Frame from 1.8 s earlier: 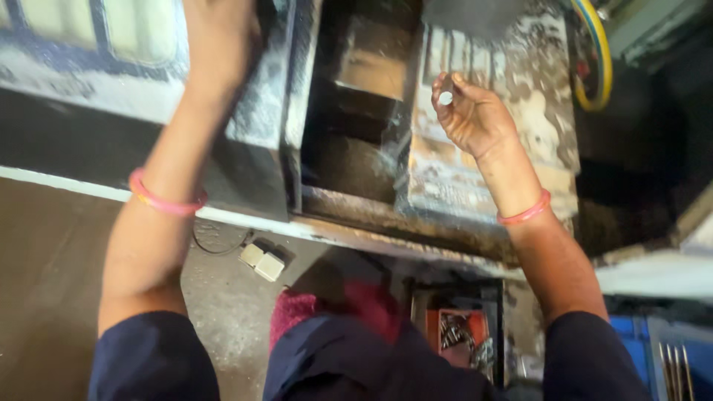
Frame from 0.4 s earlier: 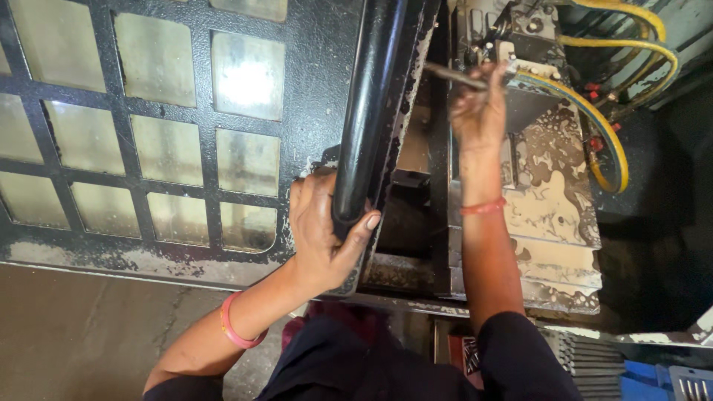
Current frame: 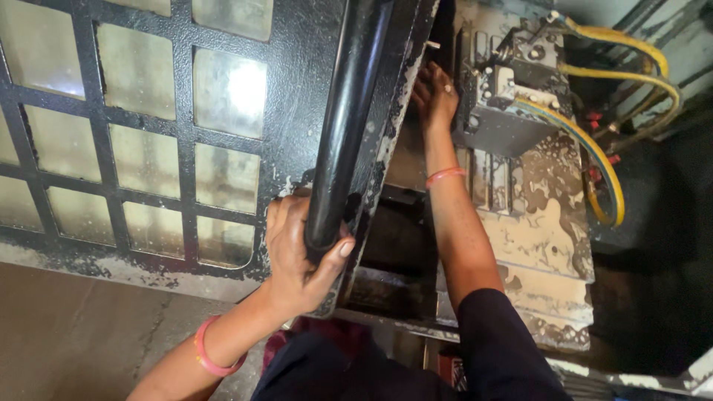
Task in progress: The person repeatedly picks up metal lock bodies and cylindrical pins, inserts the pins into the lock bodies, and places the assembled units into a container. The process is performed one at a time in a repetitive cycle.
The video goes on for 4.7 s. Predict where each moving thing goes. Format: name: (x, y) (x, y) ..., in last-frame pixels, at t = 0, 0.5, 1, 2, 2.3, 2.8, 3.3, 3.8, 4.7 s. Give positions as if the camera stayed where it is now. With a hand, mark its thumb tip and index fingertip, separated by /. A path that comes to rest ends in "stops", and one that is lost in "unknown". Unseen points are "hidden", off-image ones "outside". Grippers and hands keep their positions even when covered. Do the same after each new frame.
sliding machine door with grid window and black handle: (206, 150) (235, 123) (237, 124) (246, 132) (258, 139) (263, 171) (269, 161) (272, 163) (283, 188)
cylindrical steel pin: (444, 86) (459, 46) (465, 32) (457, 58) (451, 62) (446, 58) (455, 63) stops
left hand: (350, 238)/(331, 201) (352, 221)/(332, 186) (346, 214)/(325, 180) (369, 210)/(353, 179) (367, 202)/(346, 168) (366, 197)/(342, 163) (376, 197)/(353, 163) (375, 196)/(353, 162) (377, 202)/(352, 167)
right hand: (439, 68)/(432, 61) (454, 44)/(451, 38) (499, 17)/(465, 14) (435, 56)/(457, 50) (427, 66)/(462, 48) (432, 45)/(446, 37) (438, 46)/(451, 44) (440, 48)/(456, 46) (434, 50)/(458, 43)

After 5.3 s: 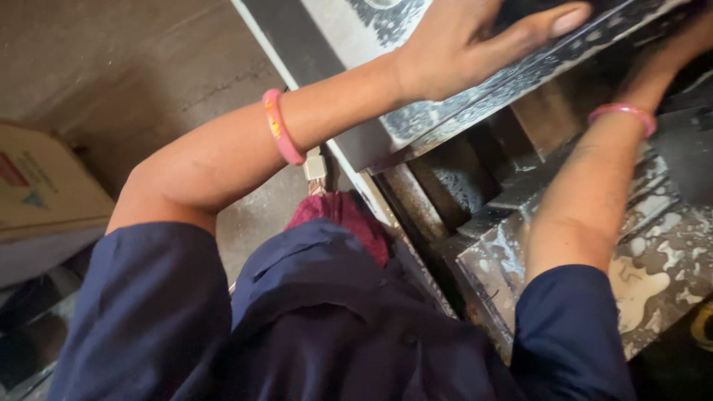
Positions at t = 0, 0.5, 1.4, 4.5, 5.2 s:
sliding machine door with grid window and black handle: (401, 56) (415, 46) outside (482, 98) (443, 141)
left hand: (548, 27)/(556, 2) (567, 27)/(578, 1) (547, 26)/outside (659, 221)/outside unknown

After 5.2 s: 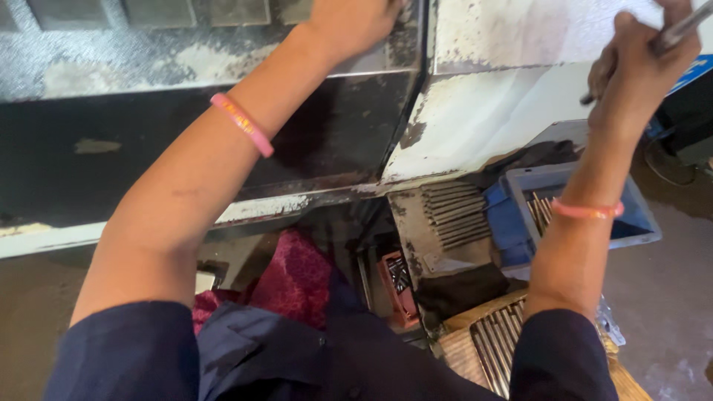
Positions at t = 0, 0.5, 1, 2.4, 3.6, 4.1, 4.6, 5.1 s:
sliding machine door with grid window and black handle: (200, 103) (218, 129) stops
cylindrical steel pin with machined tip: (652, 50) (451, 181) (435, 236) (384, 158) (356, 143) (350, 149) (349, 149) (330, 157)
square metal lock body with keyhole slot: hidden hidden hidden (319, 149) (302, 152) (311, 152) (309, 151) (310, 158)
right hand: (620, 22)/(635, 4) (440, 189)/(442, 182) (437, 238)/(441, 235) (372, 152)/(369, 155) (347, 141)/(344, 142) (339, 146)/(337, 146) (338, 149)/(336, 148) (322, 157)/(317, 151)

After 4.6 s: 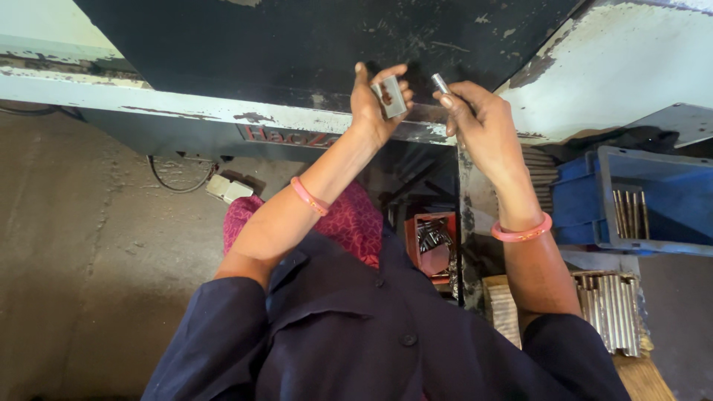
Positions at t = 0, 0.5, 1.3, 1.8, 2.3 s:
cylindrical steel pin with machined tip: (452, 100) (429, 105) (423, 108) (557, 167) (635, 202)
square metal lock body with keyhole slot: (390, 97) (397, 103) (412, 91) (422, 175) (473, 228)
left hand: (357, 68)/(400, 69) (365, 61)/(416, 61) (389, 49)/(415, 14) (420, 139)/(439, 160) (491, 204)/(483, 219)
right hand: (443, 97)/(437, 97) (423, 103)/(416, 96) (417, 108)/(413, 104) (542, 172)/(545, 161) (607, 192)/(614, 178)

